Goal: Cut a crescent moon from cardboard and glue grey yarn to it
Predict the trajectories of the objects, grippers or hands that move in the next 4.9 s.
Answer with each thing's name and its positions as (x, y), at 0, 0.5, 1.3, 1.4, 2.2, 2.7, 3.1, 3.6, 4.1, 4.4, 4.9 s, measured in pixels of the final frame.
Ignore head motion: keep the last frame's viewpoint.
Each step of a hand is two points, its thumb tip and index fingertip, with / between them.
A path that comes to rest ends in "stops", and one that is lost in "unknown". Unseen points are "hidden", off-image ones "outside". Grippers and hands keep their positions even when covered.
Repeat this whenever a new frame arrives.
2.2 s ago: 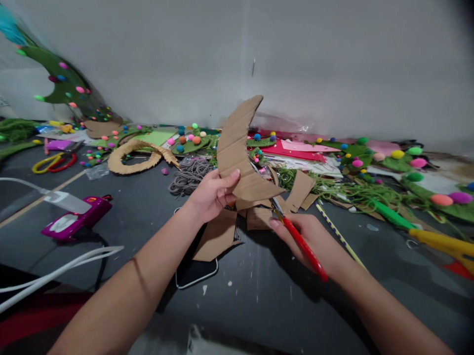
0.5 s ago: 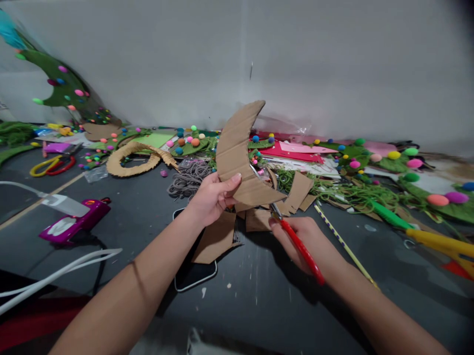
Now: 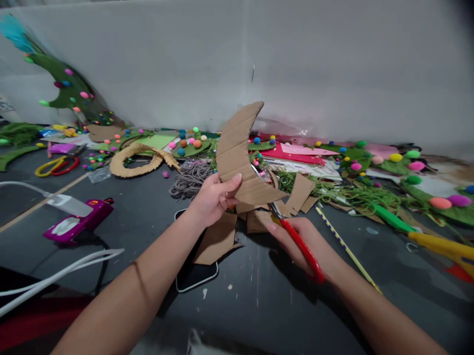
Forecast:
cardboard crescent moon: (233, 165) (232, 162) (241, 169) (242, 169) (240, 166) (239, 164) (247, 172) (243, 176) stops
large scissors with red and yellow handles: (283, 222) (282, 222) (284, 221) (284, 221) (297, 212) (284, 221) (287, 222) stops
left hand: (245, 179)/(242, 174) (243, 177)/(241, 172) (253, 184)/(249, 181) (254, 185)/(251, 182) (249, 183)/(247, 177) (249, 181)/(246, 177) (258, 189)/(256, 185) (250, 182)/(246, 178) (250, 180)/(246, 181) stops
right hand: (265, 224)/(289, 243) (265, 229)/(281, 248) (265, 227)/(284, 248) (266, 226)/(285, 247) (274, 210)/(291, 232) (267, 226)/(282, 243) (270, 227)/(281, 243) (269, 225)/(282, 243) (272, 225)/(283, 245) (273, 226)/(282, 246) (273, 225)/(281, 242)

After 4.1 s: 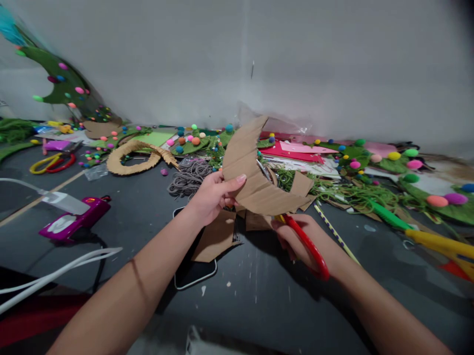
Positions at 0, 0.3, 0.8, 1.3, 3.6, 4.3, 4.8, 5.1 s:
right hand: (272, 223)/(282, 243) (272, 224)/(281, 244) (272, 223)/(280, 240) (267, 221)/(282, 238) (264, 218)/(271, 238) (265, 220)/(270, 234) unknown

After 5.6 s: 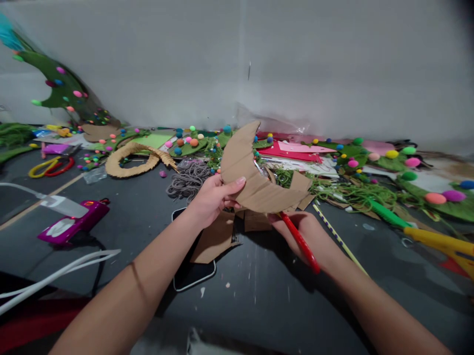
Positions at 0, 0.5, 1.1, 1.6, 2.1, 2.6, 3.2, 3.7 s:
cardboard crescent moon: (241, 176) (242, 175) (236, 180) (235, 179) (233, 182) (218, 184) (220, 191) (219, 192)
left hand: (249, 181)/(246, 182) (249, 182)/(246, 184) (240, 173)/(238, 170) (240, 174)/(235, 171) (236, 175)/(234, 169) (224, 171)/(224, 157) (227, 178)/(229, 162) (226, 179)/(229, 164)
right hand: (268, 222)/(268, 230) (263, 216)/(258, 223) (263, 222)/(278, 241) (265, 220)/(276, 250) (275, 220)/(288, 251) (281, 223)/(292, 227) (282, 223)/(293, 221) (283, 223)/(294, 221)

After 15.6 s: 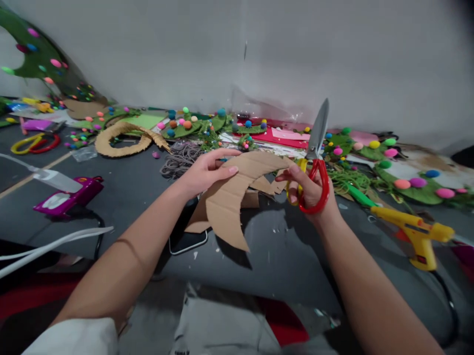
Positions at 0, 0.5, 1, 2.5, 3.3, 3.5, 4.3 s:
cardboard crescent moon: (231, 182) (248, 158) (251, 157) (211, 138) (234, 156) (236, 160) (241, 170)
large scissors with red and yellow handles: (313, 166) (317, 168) (339, 187) (340, 213) (331, 219) stops
green marker: (360, 195) (360, 195) (360, 195) (360, 195) hidden hidden (421, 136)
left hand: (240, 170)/(242, 157) (241, 168)/(235, 152) (241, 167)/(247, 167) (216, 147)/(210, 137) (236, 168)/(234, 148) (239, 170)/(236, 151) (242, 177)/(240, 158)
right hand: (288, 167)/(283, 178) (291, 164)/(294, 177) (313, 186)/(312, 195) (343, 228)/(348, 223) (351, 192)/(355, 187) (349, 190)/(354, 182) (400, 131)/(412, 138)

